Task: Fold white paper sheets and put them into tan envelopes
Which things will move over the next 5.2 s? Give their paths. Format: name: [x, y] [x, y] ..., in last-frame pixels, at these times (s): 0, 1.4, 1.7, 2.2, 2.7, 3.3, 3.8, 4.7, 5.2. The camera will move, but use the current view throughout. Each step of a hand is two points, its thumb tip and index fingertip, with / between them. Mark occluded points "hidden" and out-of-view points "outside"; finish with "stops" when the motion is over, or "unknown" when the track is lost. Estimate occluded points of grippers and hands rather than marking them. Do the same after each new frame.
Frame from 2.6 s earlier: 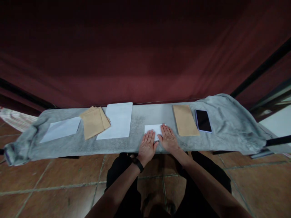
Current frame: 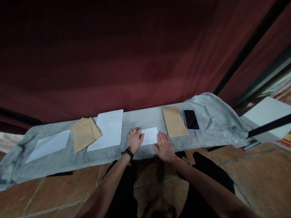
left hand: [143, 135]/[141, 129] [139, 136]/[138, 127] [145, 137]/[147, 130] [158, 140]/[159, 133] [158, 155]/[158, 142] [156, 160]/[153, 143] [154, 145]/[152, 134] [157, 137]/[158, 131] [149, 140]/[149, 132]
right hand: [155, 145]/[158, 135] [160, 137]/[159, 132] [159, 137]/[157, 134] [159, 135]/[154, 130] [155, 138]/[154, 131] [155, 140]/[154, 131] [155, 139]/[154, 131] [149, 156]/[145, 148] [153, 143]/[150, 136]

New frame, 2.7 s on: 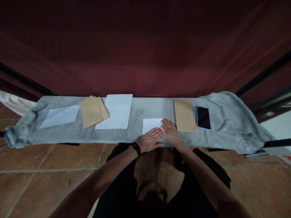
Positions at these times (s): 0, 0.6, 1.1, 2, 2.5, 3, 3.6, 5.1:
left hand: [163, 145]/[164, 134] [161, 150]/[160, 134] [160, 135]/[159, 125] [165, 128]/[166, 122] [155, 129]/[156, 122] [153, 128]/[153, 121] [151, 128]/[152, 122] [152, 131]/[150, 122]
right hand: [162, 129]/[161, 122] [162, 130]/[162, 121] [162, 130]/[162, 121] [154, 145]/[151, 136] [159, 133]/[157, 126] [156, 127]/[159, 119] [156, 127]/[158, 120] [160, 139]/[161, 130]

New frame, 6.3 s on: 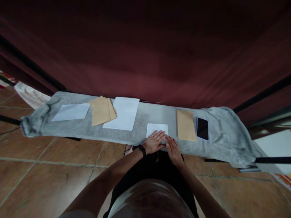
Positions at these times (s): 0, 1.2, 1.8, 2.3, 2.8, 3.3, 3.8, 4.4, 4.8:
left hand: [165, 146]/[167, 136] [162, 145]/[163, 136] [164, 133]/[164, 127] [155, 130]/[152, 122] [163, 137]/[164, 130] [154, 134]/[151, 126] [154, 129]/[153, 125] [156, 130]/[151, 124] [150, 133]/[153, 123]
right hand: [167, 145]/[165, 138] [162, 144]/[162, 135] [163, 140]/[164, 132] [163, 140]/[166, 131] [164, 140]/[166, 132] [164, 140]/[166, 131] [164, 140]/[166, 131] [161, 132]/[161, 131] [163, 137]/[160, 135]

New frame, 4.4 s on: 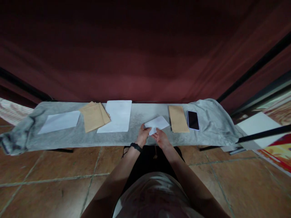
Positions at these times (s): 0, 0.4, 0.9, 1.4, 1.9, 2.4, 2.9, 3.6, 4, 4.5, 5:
left hand: [151, 128]/[145, 123] [145, 131]/[147, 122] [155, 132]/[154, 125] [155, 131]/[151, 123] [151, 129]/[146, 122] [156, 130]/[154, 124] [151, 131]/[149, 124] [155, 141]/[157, 133] [155, 143]/[157, 133] [159, 141]/[157, 130] [157, 133]/[155, 125]
right hand: [156, 128]/[155, 128] [158, 133]/[155, 132] [157, 134]/[156, 127] [153, 130]/[153, 123] [155, 129]/[159, 122] [158, 129]/[159, 122] [154, 131]/[154, 125] [157, 137]/[158, 128] stops

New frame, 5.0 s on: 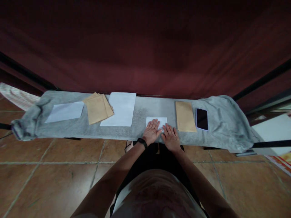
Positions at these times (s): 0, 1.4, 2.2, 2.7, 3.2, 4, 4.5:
left hand: [161, 130]/[159, 122] [160, 135]/[161, 127] [155, 128]/[153, 120] [155, 128]/[152, 119] [152, 128]/[149, 120] [156, 136]/[158, 128] [159, 131]/[160, 123]
right hand: [162, 135]/[163, 127] [159, 127]/[159, 119] [162, 128]/[165, 120] [159, 128]/[159, 121] [160, 129]/[163, 121] [160, 130]/[164, 122] [161, 135]/[161, 127]

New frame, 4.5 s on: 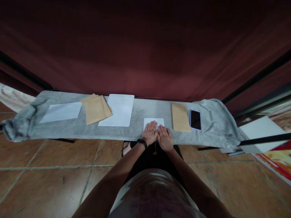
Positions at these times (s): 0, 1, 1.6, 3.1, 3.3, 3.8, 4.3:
left hand: [156, 131]/[157, 123] [146, 122]/[147, 118] [148, 122]/[147, 119] [154, 129]/[154, 122] [157, 131]/[155, 123] [155, 134]/[154, 124] [150, 130]/[152, 123]
right hand: [158, 135]/[158, 127] [158, 135]/[158, 127] [160, 135]/[159, 127] [156, 131]/[155, 124] [155, 132]/[154, 124] [160, 130]/[162, 123] [153, 129]/[154, 122]

